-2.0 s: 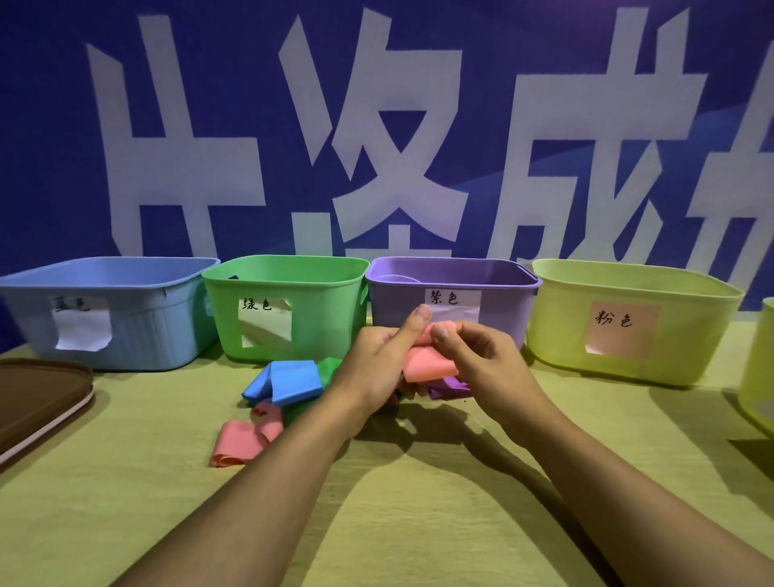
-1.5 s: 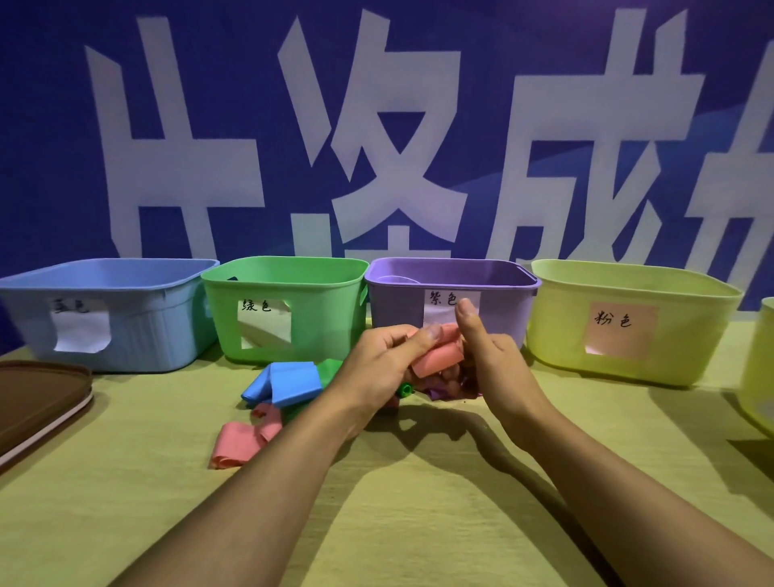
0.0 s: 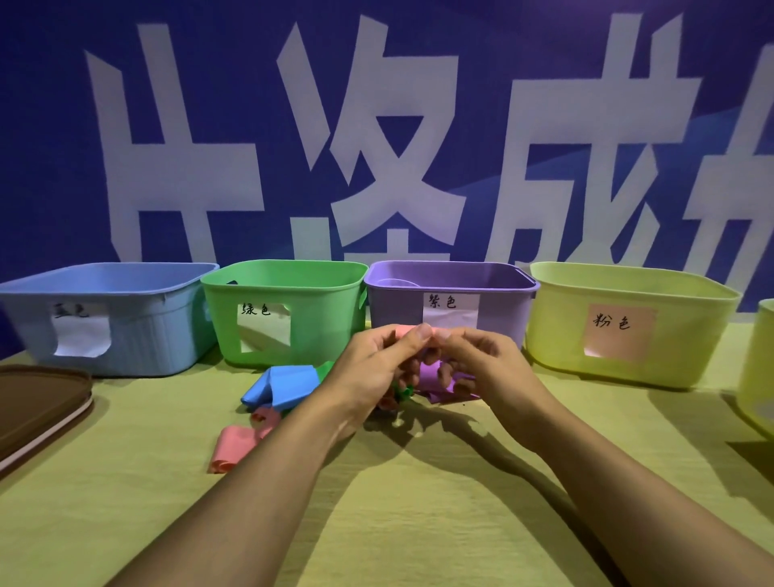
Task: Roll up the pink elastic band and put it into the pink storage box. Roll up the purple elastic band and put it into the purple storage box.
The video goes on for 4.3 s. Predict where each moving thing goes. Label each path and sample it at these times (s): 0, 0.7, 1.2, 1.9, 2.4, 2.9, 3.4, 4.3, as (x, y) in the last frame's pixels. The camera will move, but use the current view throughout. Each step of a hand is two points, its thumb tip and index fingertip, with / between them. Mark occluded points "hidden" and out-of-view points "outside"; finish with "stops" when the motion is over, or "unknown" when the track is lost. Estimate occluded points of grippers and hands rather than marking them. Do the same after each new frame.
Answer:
pink elastic band: (417, 335) (425, 323) (441, 333) (542, 255) (568, 283) hidden hidden hidden
purple elastic band: (435, 380) (435, 380) (435, 380) (435, 380) (435, 380) (435, 380) (432, 371) (465, 349)
left hand: (434, 325)/(440, 344) (428, 329)/(430, 326) (436, 337)/(445, 318) (460, 342)/(462, 334) (453, 343)/(453, 334) (437, 339)/(440, 328) (399, 343)/(410, 328) (450, 380)/(434, 285)
right hand: (438, 329)/(423, 351) (448, 318)/(426, 332) (445, 328)/(425, 348) (535, 249)/(545, 259) (576, 273)/(586, 270) (504, 265)/(502, 261) (428, 393)/(444, 361) (487, 299)/(447, 315)

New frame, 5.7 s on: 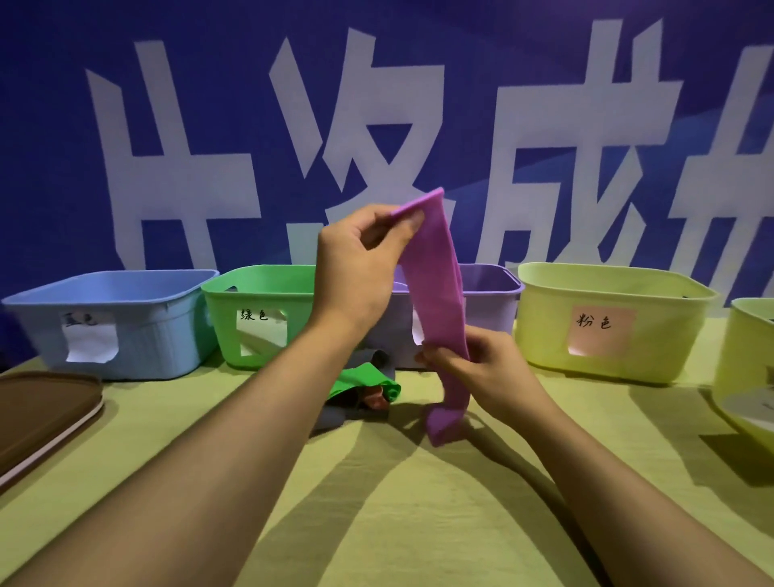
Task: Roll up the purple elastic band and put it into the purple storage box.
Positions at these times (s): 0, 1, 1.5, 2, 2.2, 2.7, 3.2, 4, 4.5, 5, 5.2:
purple elastic band: (440, 309) (421, 377) (428, 379) (431, 382) (431, 385) (426, 403) (424, 411) stops
left hand: (415, 217)/(417, 210) (411, 251)/(415, 244) (419, 278)/(424, 270) (420, 273)/(424, 265) (423, 280)/(426, 270) (427, 324)/(429, 307) (438, 354)/(430, 319) (423, 337)/(425, 325) stops
right hand: (429, 351)/(423, 345) (416, 436)/(413, 435) (421, 457)/(422, 431) (414, 413)/(426, 414) (422, 382)/(435, 386) (443, 330)/(436, 321) (442, 337)/(437, 333) (443, 327)/(431, 333) (441, 330)/(433, 324) (451, 318)/(432, 330) (444, 320)/(432, 343)

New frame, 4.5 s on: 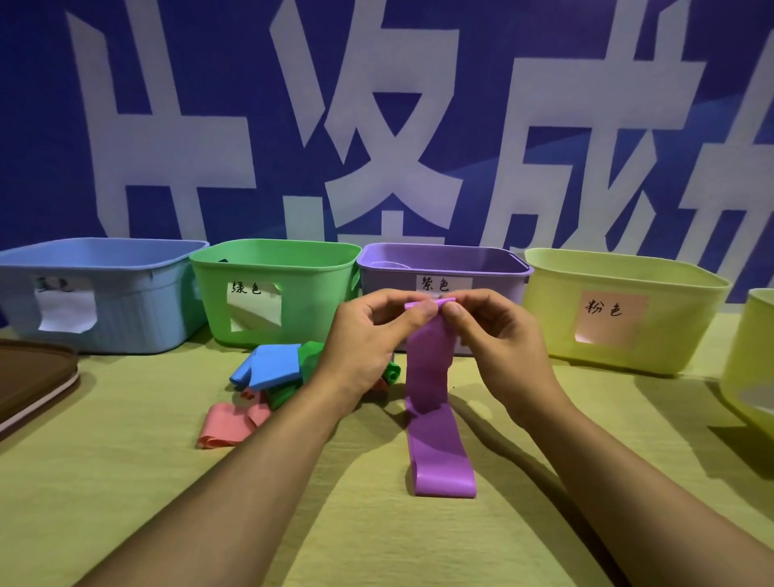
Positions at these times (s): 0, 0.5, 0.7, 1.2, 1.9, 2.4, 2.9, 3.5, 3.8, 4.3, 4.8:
purple elastic band: (429, 393) (426, 395) (426, 394) (431, 399) (433, 411) (437, 414) (432, 407) (428, 414) (432, 413) (448, 410) (450, 407)
left hand: (431, 307)/(431, 299) (428, 310)/(428, 301) (431, 312)/(428, 298) (432, 323)/(425, 292) (433, 306)/(433, 313) (430, 323)/(429, 313) (434, 303)/(432, 310) (428, 291)/(437, 331) (439, 294)/(436, 329) (435, 322)/(443, 330) (431, 325)/(433, 330)
right hand: (449, 308)/(441, 301) (462, 295)/(439, 308) (453, 297)/(439, 322) (447, 310)/(437, 311) (459, 298)/(435, 305) (449, 300)/(433, 334) (442, 314)/(431, 319) (435, 323)/(427, 314) (460, 299)/(433, 318) (459, 298)/(431, 347) (452, 302)/(429, 333)

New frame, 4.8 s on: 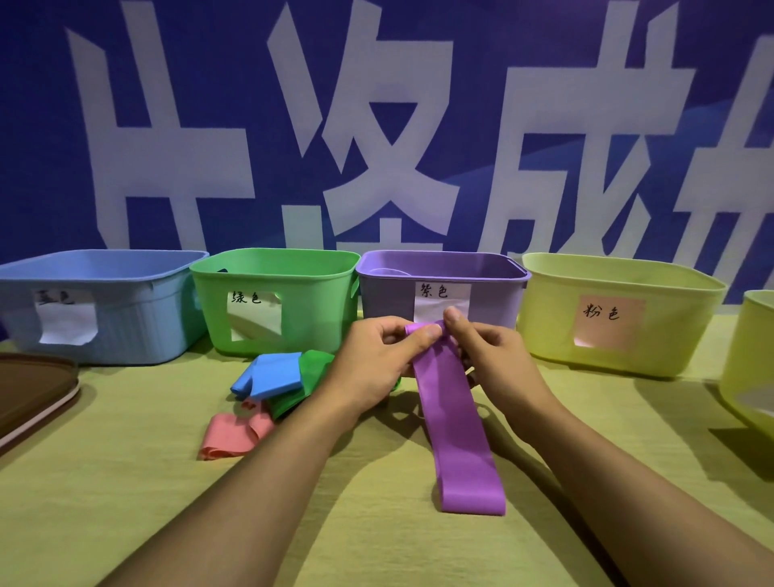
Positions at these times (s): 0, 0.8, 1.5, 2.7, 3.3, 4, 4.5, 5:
purple elastic band: (451, 414) (448, 415) (433, 400) (436, 389) (421, 376) (449, 380) (439, 369) (425, 361)
left hand: (431, 332)/(433, 337) (434, 332)/(434, 334) (423, 316)/(427, 332) (428, 310)/(427, 321) (430, 308)/(435, 350) (435, 342)/(444, 347) (433, 307)/(444, 339) (428, 303)/(437, 350)
right hand: (451, 309)/(429, 340) (446, 313)/(435, 340) (436, 331)/(431, 325) (439, 321)/(418, 336) (433, 335)/(418, 326) (448, 310)/(431, 360) (442, 319)/(423, 339) (433, 328)/(419, 337)

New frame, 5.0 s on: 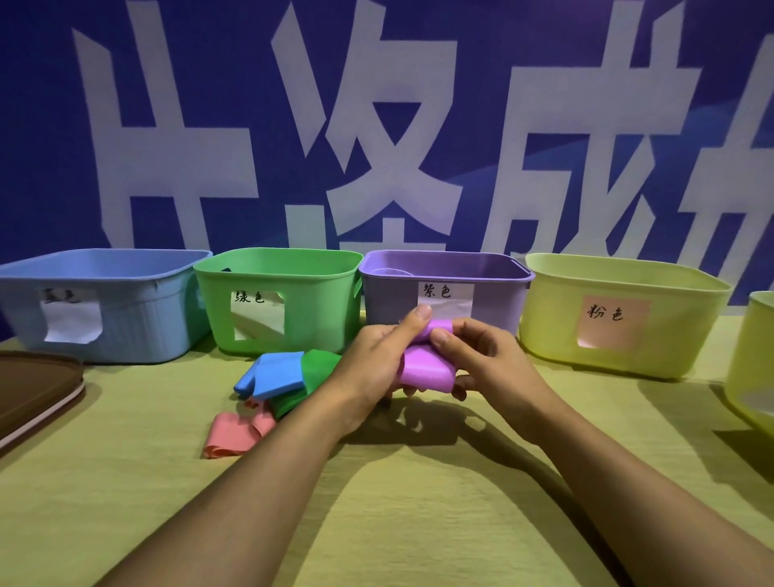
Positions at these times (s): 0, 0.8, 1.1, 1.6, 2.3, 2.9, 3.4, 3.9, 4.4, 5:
purple elastic band: (428, 361) (439, 353) (429, 351) (439, 338) (439, 336) (425, 305) (423, 298) (446, 238) (438, 277) hidden
left hand: (431, 303)/(441, 350) (445, 325)/(448, 350) (427, 304)/(431, 372) (436, 319)/(448, 355) (443, 314)/(442, 365) (438, 304)/(434, 329) (432, 307)/(435, 317) (454, 232)/(446, 234) (433, 280)/(421, 283) (453, 240)/(450, 241)
right hand: (436, 328)/(423, 337) (445, 313)/(430, 367) (439, 325)/(421, 360) (454, 306)/(443, 375) (444, 315)/(449, 361) (444, 308)/(432, 348) (442, 304)/(409, 329) (488, 297)/(474, 319) (443, 332)/(455, 303) (428, 352)/(436, 320)

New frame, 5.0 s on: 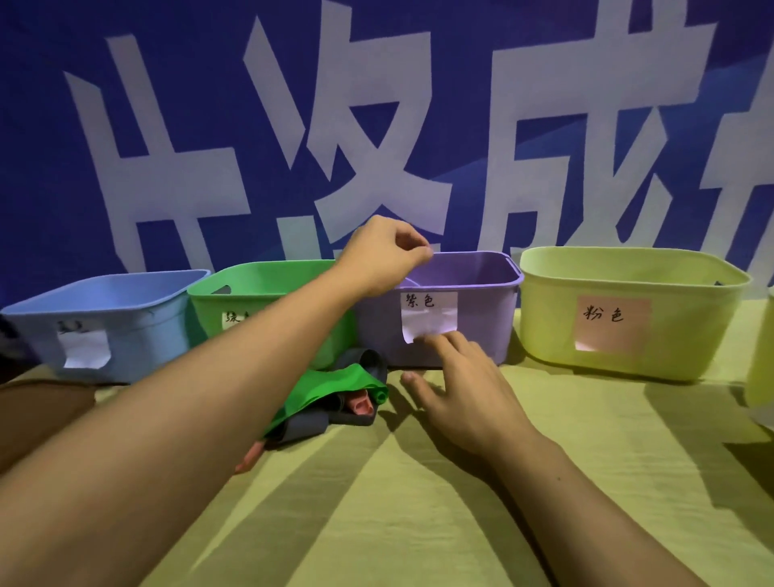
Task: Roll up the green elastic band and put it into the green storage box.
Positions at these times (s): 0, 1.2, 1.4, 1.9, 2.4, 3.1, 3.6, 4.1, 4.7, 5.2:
green elastic band: (327, 386) (373, 376) (371, 354) (405, 336) (412, 379) (378, 402) (419, 409) (411, 424) (423, 433) (428, 438)
left hand: (429, 249)/(428, 249) (373, 359)/(369, 366) (381, 327)/(383, 339) (420, 272)/(429, 286) (420, 330)/(447, 282) (372, 249)/(374, 259) (386, 266)/(394, 272) (395, 298)/(398, 299) (402, 324)/(404, 315) (408, 348)/(412, 331)
right hand: (405, 369)/(416, 333) (387, 393)/(396, 361) (384, 378)/(392, 354) (437, 310)/(463, 288) (458, 288)/(431, 319) (379, 408)/(394, 409) (413, 414)/(369, 401) (399, 416)/(404, 419) (413, 353)/(413, 340) (424, 337)/(416, 344)

